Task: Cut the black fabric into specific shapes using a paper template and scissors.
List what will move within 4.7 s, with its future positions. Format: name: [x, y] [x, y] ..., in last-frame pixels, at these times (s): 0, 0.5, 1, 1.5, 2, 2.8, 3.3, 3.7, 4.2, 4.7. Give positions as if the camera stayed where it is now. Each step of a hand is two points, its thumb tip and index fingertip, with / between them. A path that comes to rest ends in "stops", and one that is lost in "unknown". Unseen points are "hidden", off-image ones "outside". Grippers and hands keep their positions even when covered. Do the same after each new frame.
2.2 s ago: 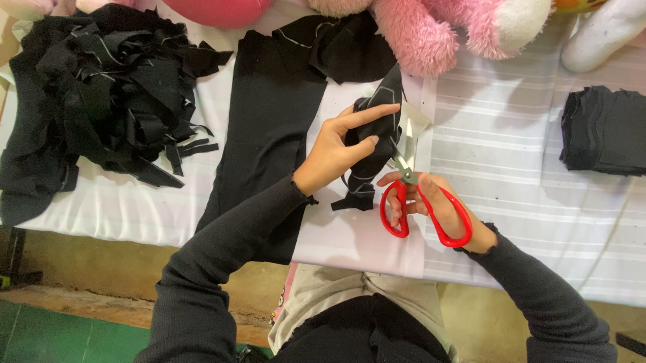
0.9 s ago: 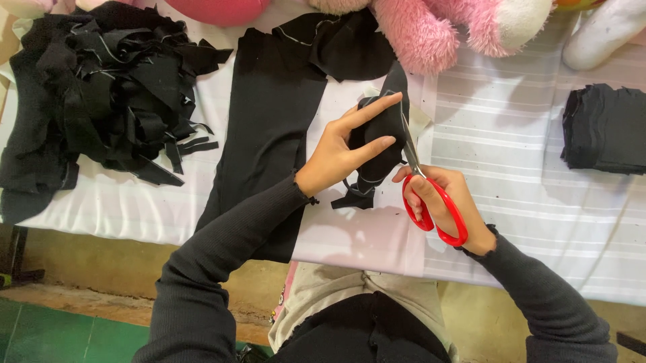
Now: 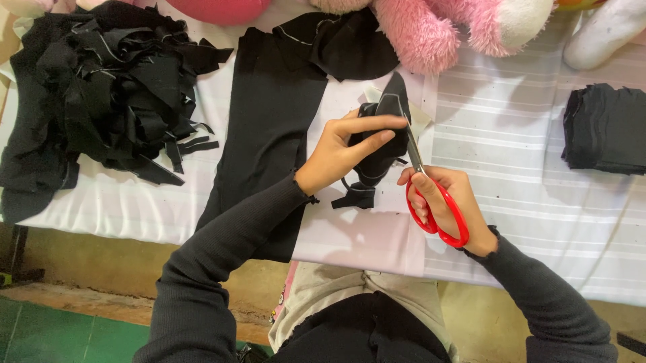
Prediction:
small chalk-marked black fabric piece: [384, 139] [381, 123] [383, 122] [391, 135] [391, 135] [392, 137] [393, 137] [392, 138] [377, 141] [375, 145]
left hand: [391, 134]/[403, 116] [388, 133]/[387, 86] [391, 137]/[388, 85] [401, 154]/[401, 98] [405, 157]/[404, 100] [405, 157]/[402, 95] [406, 157]/[403, 95] [406, 157]/[403, 96] [387, 153]/[404, 105] [384, 162]/[404, 110]
right hand: [414, 173]/[398, 187] [412, 175]/[398, 190] [417, 178]/[397, 192] [417, 176]/[394, 187] [419, 169]/[401, 188] [420, 167]/[401, 187] [420, 168]/[401, 189] [420, 169]/[403, 189] [416, 189]/[395, 198] [413, 188]/[399, 196]

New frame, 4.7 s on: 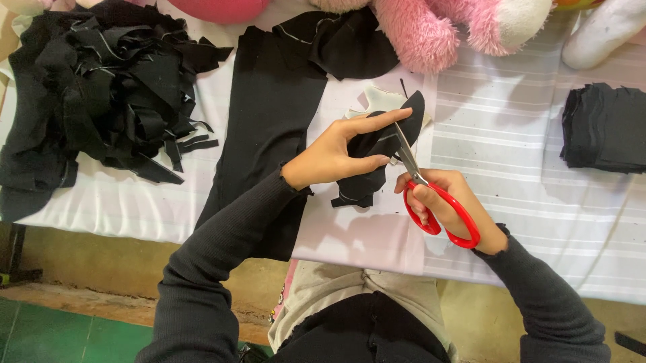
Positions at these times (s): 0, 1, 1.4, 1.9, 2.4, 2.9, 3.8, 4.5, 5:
red-handled scissors: [421, 184] [424, 184] [430, 178] [430, 178] [430, 178] [430, 178] [429, 189] [432, 195] [433, 196]
small chalk-marked black fabric piece: [376, 144] [376, 145] [380, 149] [378, 138] [378, 129] [376, 133] [374, 140] [372, 155] [373, 156]
left hand: [385, 161]/[405, 109] [385, 165]/[405, 112] [387, 131]/[403, 102] [363, 114]/[391, 110] [389, 135]/[397, 110] [392, 144]/[400, 100] [390, 153]/[406, 115] [384, 170]/[408, 132] [385, 176]/[409, 137]
right hand: [413, 187]/[399, 195] [412, 183]/[404, 200] [418, 180]/[410, 197] [419, 178]/[409, 191] [420, 177]/[409, 193] [421, 177]/[409, 195] [424, 201]/[404, 198] [418, 213]/[409, 204] [420, 215]/[409, 206]

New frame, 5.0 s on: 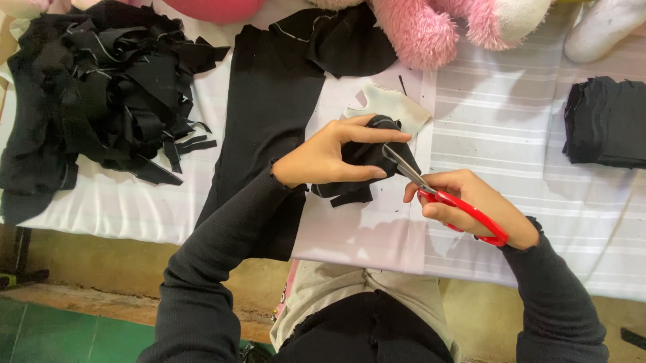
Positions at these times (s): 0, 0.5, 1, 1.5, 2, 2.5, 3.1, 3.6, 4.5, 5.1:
small chalk-marked black fabric piece: [369, 154] [369, 157] [369, 158] [369, 160] [369, 160] [370, 158] [371, 149] [374, 138] [385, 151] [385, 151]
left hand: [382, 174]/[406, 135] [382, 175]/[409, 137] [383, 178]/[411, 138] [380, 174]/[408, 139] [381, 178]/[410, 138] [380, 173]/[409, 131] [382, 165]/[404, 117] [388, 151]/[396, 97] [397, 163]/[405, 108] [401, 166]/[405, 103]
right hand: [418, 213]/[408, 204] [416, 218]/[407, 206] [415, 221]/[409, 206] [414, 219]/[428, 218] [418, 220]/[418, 215] [415, 211]/[411, 210] [414, 203]/[411, 213] [410, 187]/[404, 203] [410, 202]/[405, 210] [405, 201]/[406, 209]

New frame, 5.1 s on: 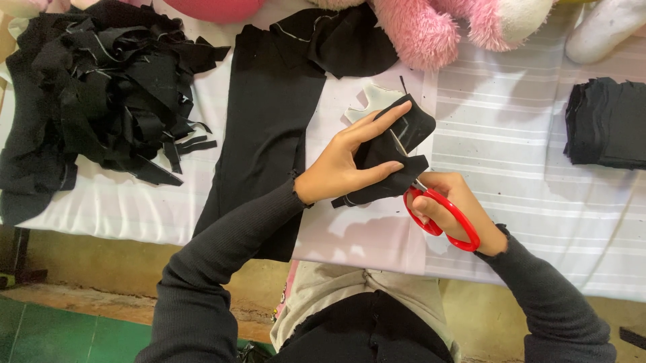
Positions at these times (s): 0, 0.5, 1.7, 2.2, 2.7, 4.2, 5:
small chalk-marked black fabric piece: [386, 150] [384, 151] [377, 154] [385, 145] [384, 157] [387, 137] [391, 138]
left hand: [402, 165]/[406, 101] [401, 165]/[404, 101] [392, 138]/[406, 112] [389, 147]/[398, 101] [388, 146]/[403, 117] [391, 145]/[387, 94] [396, 152]/[391, 94]
right hand: [406, 200]/[407, 208] [402, 203]/[404, 204] [413, 192]/[407, 199] [415, 187]/[405, 202] [412, 190]/[406, 205] [412, 179]/[396, 193] [416, 191]/[393, 196]

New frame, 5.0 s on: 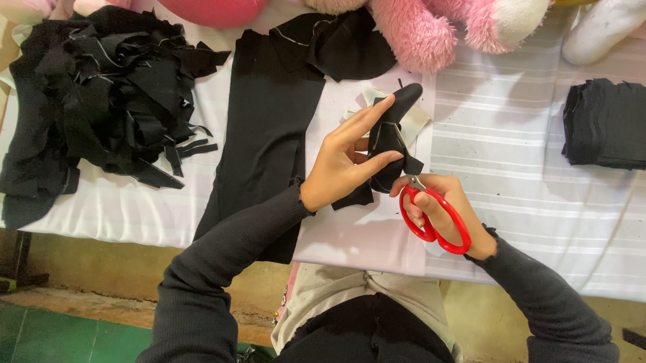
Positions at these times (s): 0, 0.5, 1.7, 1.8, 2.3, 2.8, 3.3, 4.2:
left hand: [395, 153]/[388, 96] [401, 164]/[398, 105] [402, 162]/[398, 110] [403, 161]/[399, 110] [403, 161]/[397, 109] [403, 159]/[398, 105] [389, 140]/[396, 104] [398, 154]/[401, 103]
right hand: [414, 192]/[392, 197] [415, 190]/[396, 202] [415, 184]/[401, 204] [413, 182]/[402, 206] [414, 178]/[406, 208] [416, 176]/[403, 200] [420, 180]/[398, 187] [416, 177]/[394, 190]

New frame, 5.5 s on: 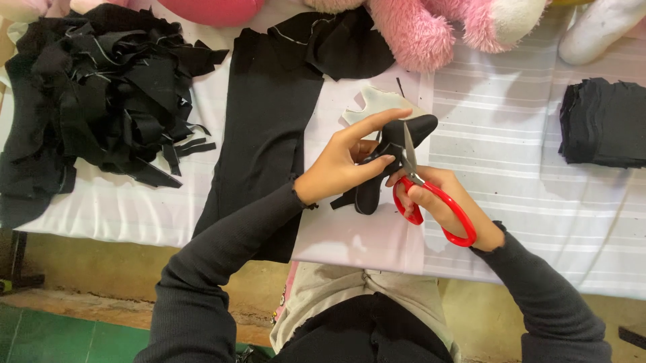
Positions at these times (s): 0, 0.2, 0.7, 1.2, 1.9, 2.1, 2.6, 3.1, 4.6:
small chalk-marked black fabric piece: [389, 148] [380, 151] [374, 156] [374, 150] [378, 152] [379, 152] [378, 152] [377, 152] [367, 184]
left hand: [391, 156]/[403, 105] [391, 157]/[408, 123] [385, 160]/[408, 128] [378, 148]/[395, 119] [378, 161]/[403, 125] [376, 159]/[401, 124] [378, 164]/[401, 119] [381, 161]/[403, 117] [391, 171]/[396, 146]

